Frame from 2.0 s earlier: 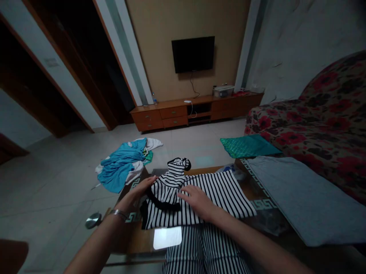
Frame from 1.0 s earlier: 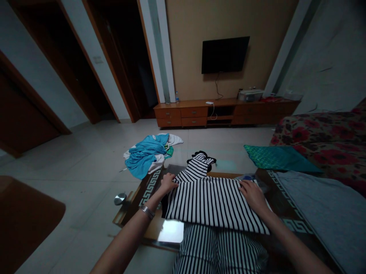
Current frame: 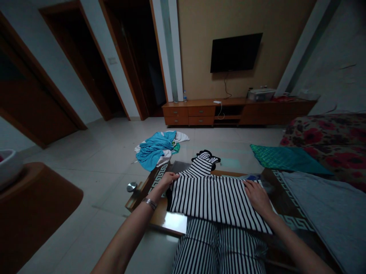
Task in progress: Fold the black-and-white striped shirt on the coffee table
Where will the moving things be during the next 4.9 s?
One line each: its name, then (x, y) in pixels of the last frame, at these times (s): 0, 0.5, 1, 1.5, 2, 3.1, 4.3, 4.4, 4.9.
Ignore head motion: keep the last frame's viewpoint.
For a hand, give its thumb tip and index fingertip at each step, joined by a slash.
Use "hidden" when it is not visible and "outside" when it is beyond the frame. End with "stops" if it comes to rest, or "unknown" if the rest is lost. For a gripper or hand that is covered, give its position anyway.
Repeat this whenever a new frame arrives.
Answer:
black-and-white striped shirt: (212, 196) (213, 196) (210, 204) (209, 201) (209, 201) (201, 201) (204, 202) stops
left hand: (181, 176)/(178, 180) (177, 183)/(173, 188) (171, 188)/(171, 184) (209, 192)/(207, 181) (206, 190)/(206, 181) (203, 192)/(201, 181) stops
right hand: (246, 188)/(244, 183) (261, 193)/(260, 188) (284, 233)/(287, 223) (246, 195)/(246, 187) (222, 202)/(222, 192) (187, 182)/(183, 181) (200, 151)/(202, 155) (195, 153)/(197, 152) (196, 150)/(196, 150)

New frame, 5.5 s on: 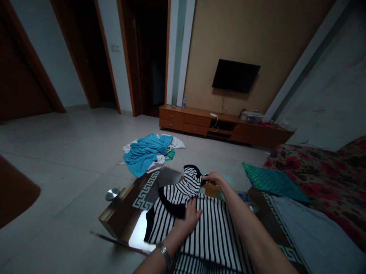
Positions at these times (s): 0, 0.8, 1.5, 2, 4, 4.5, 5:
black-and-white striped shirt: (199, 222) (199, 223) (200, 225) hidden (189, 209) (207, 238) (205, 227)
left hand: (200, 210)/(196, 197) (200, 209)/(195, 196) (198, 210)/(197, 203) (201, 209)/(195, 194) (197, 223)/(198, 205) (197, 224)/(199, 211) (172, 224)/(176, 213)
right hand: (201, 177)/(205, 179) (211, 172)/(207, 171) (184, 213)/(173, 204) unknown

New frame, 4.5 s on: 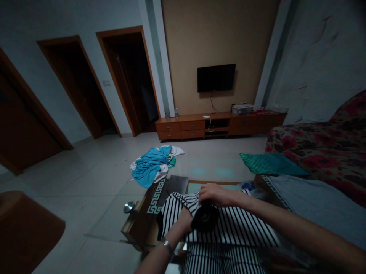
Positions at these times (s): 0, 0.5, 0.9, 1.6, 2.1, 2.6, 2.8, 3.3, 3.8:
black-and-white striped shirt: (209, 219) (210, 214) (209, 215) (205, 212) (205, 214) (205, 214) (207, 216) stops
left hand: (201, 212)/(202, 202) (181, 217)/(183, 208) (165, 205)/(170, 203) (202, 203)/(206, 203) (205, 209)/(204, 199) (216, 220)/(214, 205) (215, 220)/(208, 202) (217, 223)/(211, 204) (217, 222)/(212, 206)
right hand: (208, 201)/(200, 205) (227, 217)/(216, 219) (227, 205)/(215, 201) (209, 184)/(204, 180) (243, 197)/(238, 191) (244, 205)/(242, 204) (216, 202)/(216, 198) (235, 208)/(227, 199) (240, 209)/(237, 202)

